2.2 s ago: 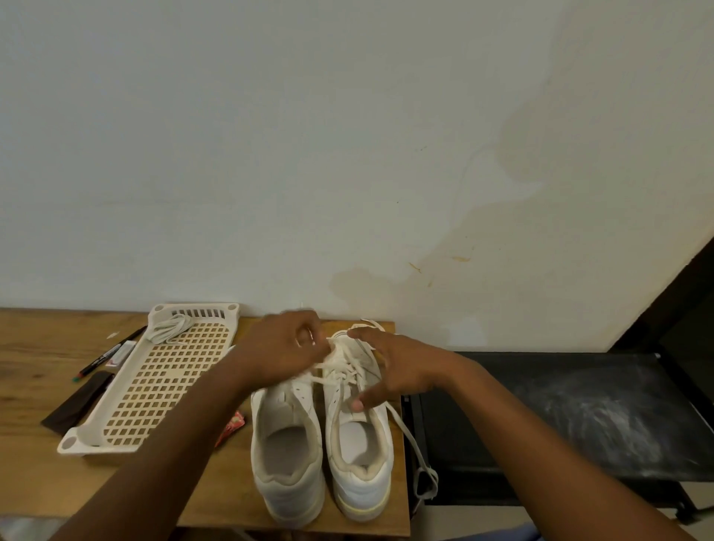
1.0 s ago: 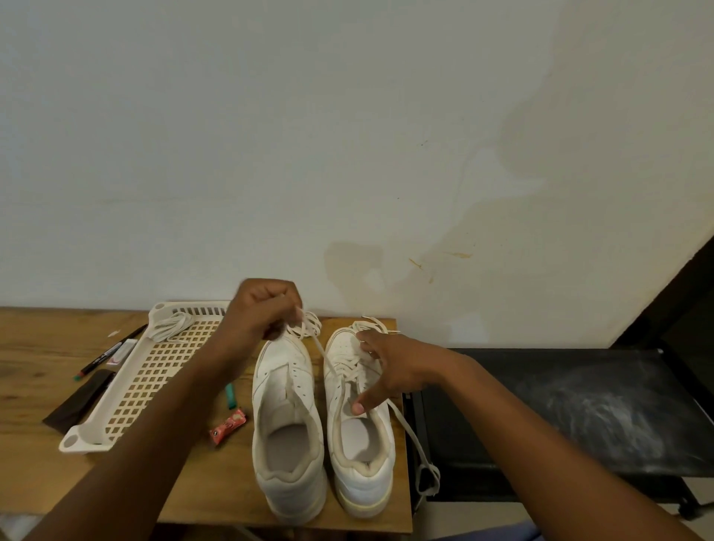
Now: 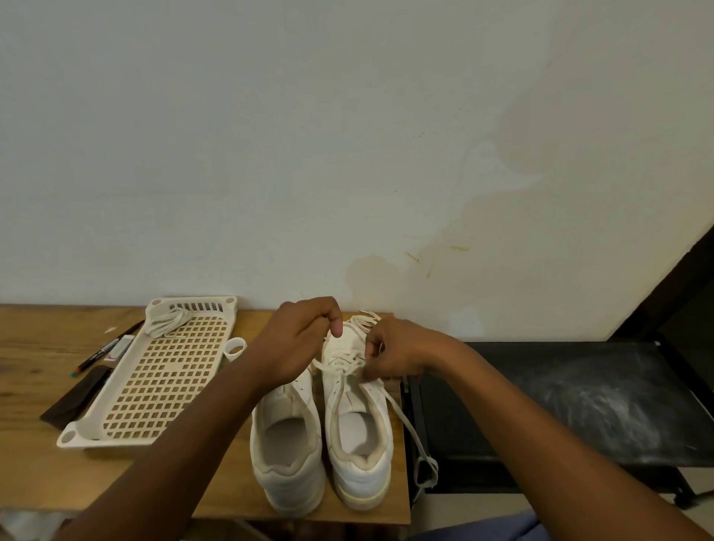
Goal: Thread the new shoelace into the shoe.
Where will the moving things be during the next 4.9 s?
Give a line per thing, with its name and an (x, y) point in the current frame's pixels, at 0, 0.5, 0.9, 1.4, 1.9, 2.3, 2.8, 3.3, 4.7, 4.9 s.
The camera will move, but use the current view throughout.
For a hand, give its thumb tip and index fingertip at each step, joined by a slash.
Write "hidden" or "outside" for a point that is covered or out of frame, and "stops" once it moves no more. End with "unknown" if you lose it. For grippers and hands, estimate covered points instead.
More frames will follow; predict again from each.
white flat shoelace: (344, 366) (359, 370) (365, 371) (367, 374) (360, 368) (367, 372) (366, 373) (364, 374) (343, 386) (338, 388)
left hand: (321, 317)/(340, 330) (351, 361)/(362, 341) (357, 376)/(372, 349) (356, 375)/(369, 344) (379, 379)/(369, 355) (378, 405)/(371, 360) (373, 406)/(370, 359) (372, 407)/(369, 357) (338, 380)/(323, 389) (333, 380)/(324, 387)
right hand: (354, 376)/(373, 371) (379, 383)/(380, 382) (382, 384)/(377, 381) (386, 376)/(379, 380) (375, 370)/(378, 373) (382, 298)/(385, 307) (371, 320)/(383, 329) (383, 337)/(381, 344) (355, 387)/(347, 374) (349, 392)/(343, 378)

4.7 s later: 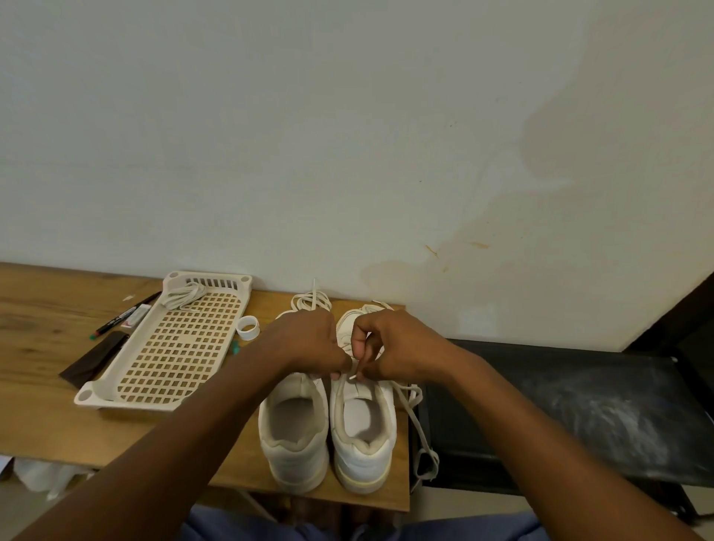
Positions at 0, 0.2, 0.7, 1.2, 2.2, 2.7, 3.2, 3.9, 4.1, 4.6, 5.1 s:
white flat shoelace: (354, 370) (349, 372) (351, 367) (349, 367) (362, 364) (330, 369) (343, 359) (353, 365) stops
left hand: (349, 364)/(333, 372) (344, 364)/(334, 370) (346, 364)/(333, 368) (336, 374)/(344, 373) (327, 317)/(338, 320) (337, 315)/(338, 320) (335, 317)/(338, 331) (335, 369)/(333, 371) (327, 336)/(328, 349) (338, 354)/(331, 343) (339, 372)/(334, 368)
right hand: (365, 372)/(359, 359) (359, 377)/(354, 362) (357, 376)/(358, 368) (354, 378)/(352, 363) (330, 392)/(349, 367) (336, 405)/(342, 363) (349, 415)/(344, 360) (380, 378)/(359, 343) (374, 392)/(363, 341) (376, 403)/(363, 340) (372, 400)/(362, 339)

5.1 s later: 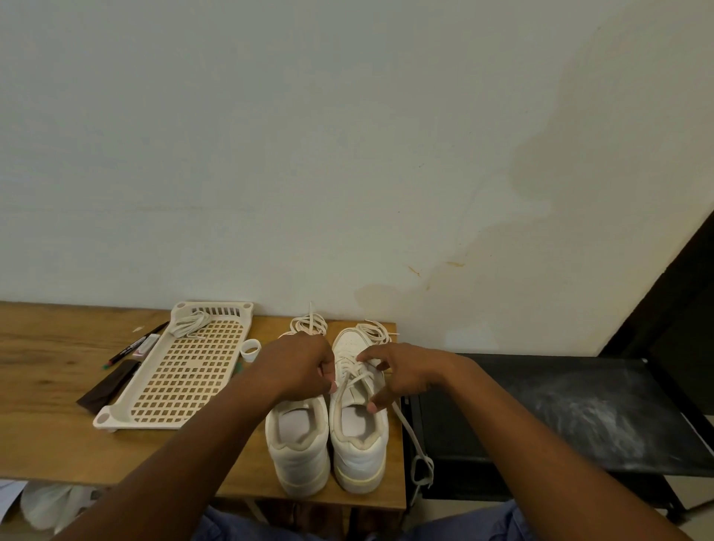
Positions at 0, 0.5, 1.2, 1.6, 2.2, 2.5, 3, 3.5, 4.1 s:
white flat shoelace: (353, 374) (356, 370) (379, 341) (370, 332) (343, 302) (345, 300) (371, 366) (360, 373) (346, 376)
left hand: (336, 380)/(331, 378) (338, 353)/(319, 366) (374, 327)/(378, 319) (365, 330)/(367, 314) (299, 320)/(293, 337) (303, 328)/(299, 342) (343, 340)/(331, 351) (347, 375)/(330, 379) (339, 374)/(330, 378)
right hand: (366, 406)/(356, 353) (387, 384)/(381, 368) (371, 305)/(366, 302) (372, 307)/(363, 307) (402, 285)/(392, 281) (408, 284)/(395, 262) (455, 260)/(444, 257) (364, 362)/(361, 362) (354, 373)/(358, 373)

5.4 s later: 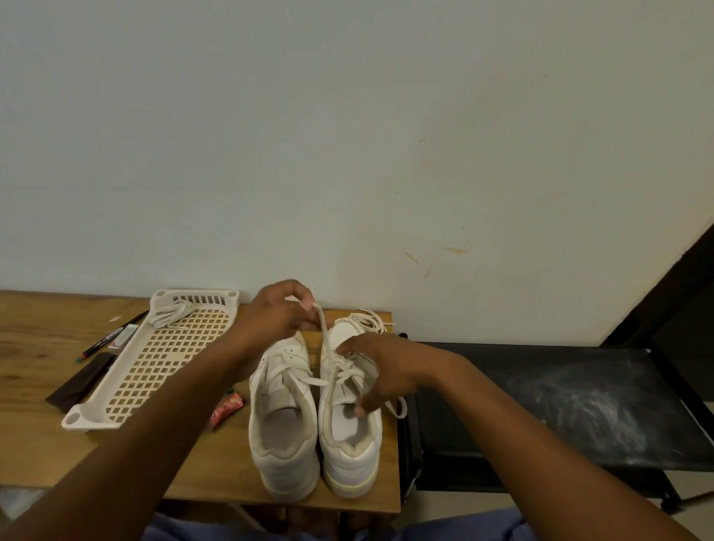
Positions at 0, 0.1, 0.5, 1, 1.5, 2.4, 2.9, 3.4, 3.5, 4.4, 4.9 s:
white flat shoelace: (338, 370) (336, 369) (339, 366) (338, 366) (332, 367) (307, 372) (324, 363) (335, 367) (339, 367) (345, 361) (344, 360)
left hand: (303, 303)/(308, 304) (288, 278)/(291, 277) (330, 355)/(322, 361) (334, 349)/(319, 340) (313, 323)/(313, 338) (291, 337)/(306, 342) (317, 347)/(312, 363) (333, 372)/(320, 369) (340, 354)/(322, 367) (311, 268)/(310, 306) (330, 288)/(334, 281)
right hand: (353, 407)/(338, 346) (356, 411)/(338, 345) (357, 409)/(340, 343) (357, 410)/(341, 342) (356, 410)/(341, 340) (308, 380)/(312, 375) (358, 332)/(339, 330) (359, 341)/(347, 340) (357, 343)/(341, 337) (348, 299)/(348, 313) (349, 306)/(346, 322)

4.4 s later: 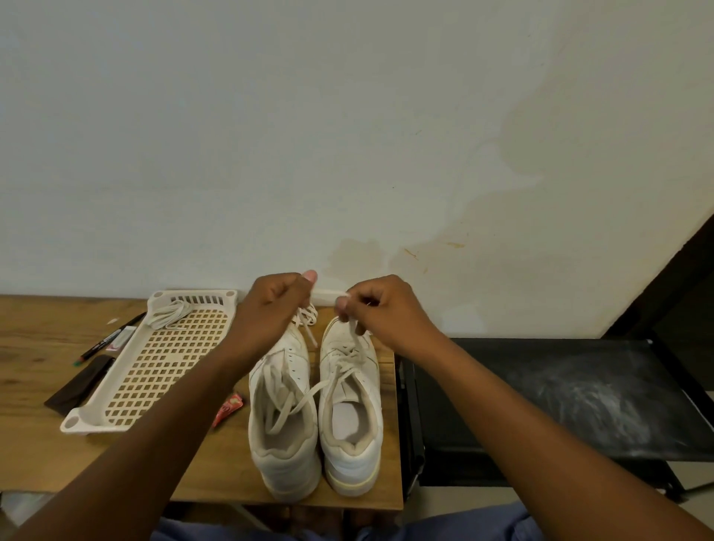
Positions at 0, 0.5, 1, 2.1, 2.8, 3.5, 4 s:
white flat shoelace: (344, 359) (342, 358) (343, 359) (357, 371) (361, 371) (369, 364) (360, 370)
left hand: (307, 265)/(307, 304) (327, 285)/(331, 279) (284, 262)/(295, 289) (349, 377)/(355, 379) (352, 380)/(357, 387) (378, 394)/(367, 360) (379, 397)/(367, 355)
right hand: (346, 296)/(345, 311) (347, 303)/(344, 319) (357, 293)/(353, 309) (369, 378)/(372, 380) (370, 372)/(373, 380) (393, 312)/(385, 322) (367, 341)/(377, 351)

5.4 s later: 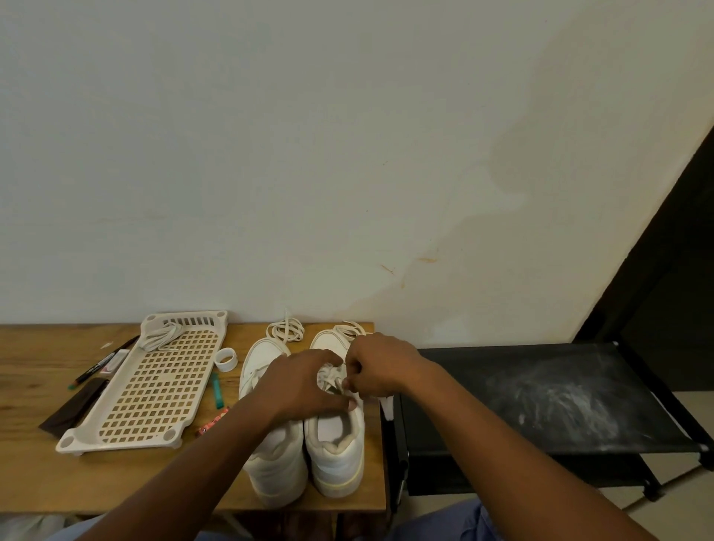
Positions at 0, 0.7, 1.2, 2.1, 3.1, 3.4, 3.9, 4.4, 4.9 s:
white flat shoelace: (336, 378) (330, 379) (329, 376) (331, 371) (322, 319) (321, 316) (337, 282) (321, 343) (320, 343)
left hand: (356, 399)/(345, 362) (310, 394)/(307, 394) (327, 389)/(309, 378) (320, 360)/(302, 386) (299, 117)/(264, 163) (301, 131)/(292, 140) (316, 148)/(356, 85) (321, 177)/(330, 138) (309, 170)/(314, 162)
right hand: (348, 383)/(355, 385) (350, 384)/(355, 387) (332, 389)/(348, 379) (341, 365)/(366, 379) (342, 141)/(330, 120) (334, 142)/(330, 136) (315, 150)/(311, 155) (315, 187)/(311, 190) (327, 181)/(325, 185)

